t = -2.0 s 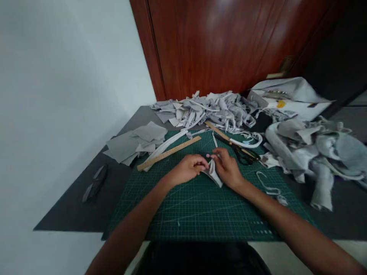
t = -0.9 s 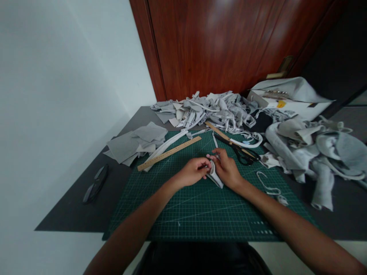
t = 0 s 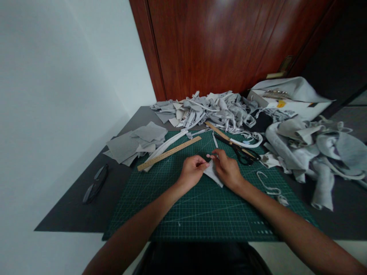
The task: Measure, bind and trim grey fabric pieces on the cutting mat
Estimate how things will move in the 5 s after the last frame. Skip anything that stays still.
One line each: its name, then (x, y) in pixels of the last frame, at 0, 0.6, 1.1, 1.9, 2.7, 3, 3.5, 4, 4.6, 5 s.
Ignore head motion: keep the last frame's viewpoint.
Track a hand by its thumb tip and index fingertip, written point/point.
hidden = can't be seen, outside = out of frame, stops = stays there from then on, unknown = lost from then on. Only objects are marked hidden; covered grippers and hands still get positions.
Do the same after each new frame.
small grey fabric piece: (212, 173) (212, 169) (215, 166) (214, 173) stops
left hand: (209, 164)/(206, 166) (220, 176)/(210, 167) (222, 172)/(218, 168) (211, 162)/(210, 164) (210, 159)/(202, 166) (209, 157)/(203, 164) (211, 159)/(202, 161) (215, 162)/(209, 160) (213, 160)/(206, 163) (214, 160)/(206, 164)
right hand: (214, 158)/(211, 154) (216, 157)/(213, 153) (218, 153)/(218, 150) (217, 153)/(215, 153) (207, 158)/(212, 158) (206, 158)/(215, 159) (206, 159)/(206, 165) (212, 156)/(211, 161) (213, 159)/(212, 164) (204, 165)/(209, 164)

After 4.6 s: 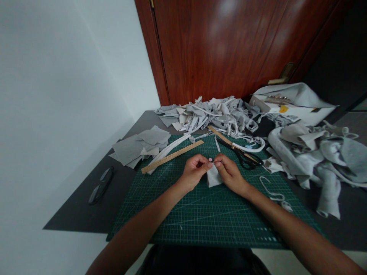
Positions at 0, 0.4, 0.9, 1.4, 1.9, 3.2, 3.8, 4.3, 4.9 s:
small grey fabric piece: (214, 176) (215, 178) (223, 166) (222, 165) (220, 166) (218, 173) (212, 170) (205, 167) (196, 170)
left hand: (216, 163)/(208, 167) (216, 164)/(208, 167) (227, 182)/(220, 167) (226, 178)/(220, 170) (222, 169)/(212, 175) (223, 171)/(217, 173) (210, 159)/(204, 165) (201, 153)/(195, 159) (200, 155)/(197, 159)
right hand: (215, 162)/(214, 168) (207, 168)/(211, 167) (224, 150)/(225, 154) (226, 151)/(226, 155) (223, 155)/(222, 157) (215, 157)/(217, 159) (216, 154)/(216, 160) (214, 163)/(212, 162) (208, 175)/(199, 173)

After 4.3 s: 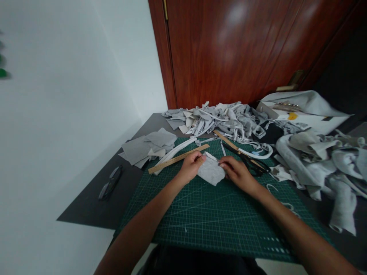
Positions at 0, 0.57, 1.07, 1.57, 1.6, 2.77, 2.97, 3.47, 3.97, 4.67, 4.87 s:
small grey fabric piece: (211, 170) (202, 173) (198, 179) (202, 182) (202, 182) (217, 177) (218, 174) (218, 170) (180, 138) (137, 142) hidden
left hand: (208, 156)/(201, 162) (207, 158)/(203, 161) (208, 164)/(204, 167) (212, 166)/(208, 170) (212, 165)/(208, 169) (222, 173)/(218, 172) (226, 177)/(221, 178) (219, 170)/(216, 176) (177, 140)/(179, 142) (142, 147)/(133, 145) (160, 144)/(158, 141)
right hand: (220, 166)/(218, 165) (214, 178)/(205, 176) (215, 184)/(198, 182) (213, 183)/(207, 182) (213, 182)/(207, 181) (219, 165)/(219, 165) (221, 164)/(222, 162) (216, 164)/(219, 168) (219, 161)/(217, 160) (212, 170)/(212, 168) (210, 172)/(210, 174)

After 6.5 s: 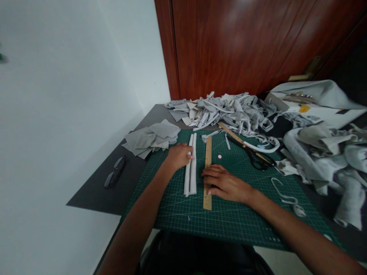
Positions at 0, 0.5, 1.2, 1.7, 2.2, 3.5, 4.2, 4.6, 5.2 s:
long grey fabric piece with curled edges: (191, 164) (204, 170) (205, 169) (208, 171) (210, 170) (208, 170) (210, 167) (211, 167) (207, 169)
wooden ruler: (208, 171) (221, 156) (221, 156) (226, 159) (224, 156) (211, 163) (207, 173) (209, 177) (209, 183)
left hand: (190, 157)/(192, 155) (201, 161)/(201, 164) (196, 173)/(198, 157) (206, 168)/(205, 165) (222, 180)/(215, 158) (218, 173)/(214, 165) (206, 172)/(201, 171) (213, 177)/(210, 178) (220, 187)/(218, 184)
right hand: (206, 194)/(203, 188) (211, 179)/(203, 173) (220, 168)/(217, 167) (228, 161)/(229, 162) (229, 157)/(229, 161) (221, 168)/(216, 166) (226, 163)/(219, 159) (226, 163)/(221, 160) (220, 167)/(214, 160)

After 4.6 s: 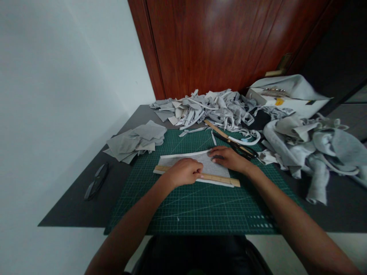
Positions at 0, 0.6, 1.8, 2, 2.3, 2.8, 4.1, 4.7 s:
wooden ruler: (197, 176) (198, 182) stops
wooden ruler: (229, 138) (229, 138) (229, 138) (229, 138) (229, 138) (230, 140) (191, 164) (196, 161)
black-handled scissors: (237, 147) (237, 147) (235, 144) (234, 141) (262, 140) (267, 147) stops
left hand: (201, 176)/(198, 176) (208, 184)/(206, 181) (211, 183)/(200, 157) (212, 183)/(201, 156) unknown
right hand: (213, 160)/(208, 157) (207, 164)/(202, 158) (231, 144)/(234, 145) (235, 141)/(238, 141) (262, 137)/(269, 138) (235, 142)/(238, 143) (208, 162)/(208, 161) (214, 159)/(208, 157)

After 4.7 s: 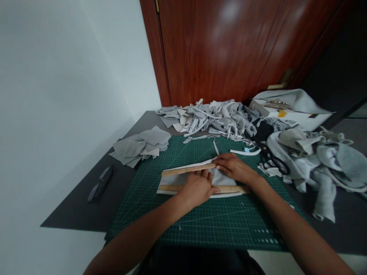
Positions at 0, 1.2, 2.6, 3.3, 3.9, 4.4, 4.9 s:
wooden ruler: (203, 189) (203, 193) (207, 201) (209, 201) (209, 201) (208, 201) (208, 206)
left hand: (220, 190)/(212, 177) (196, 168)/(202, 166) (193, 166)/(198, 163) (179, 163)/(179, 162) (198, 170)/(200, 159) (226, 203)/(219, 196) (219, 207)/(215, 208)
right hand: (217, 167)/(212, 165) (201, 198)/(201, 198) (203, 212)/(205, 204) (216, 165)/(215, 165) (218, 163)/(215, 162) (215, 166)/(206, 164) (214, 164)/(206, 165)

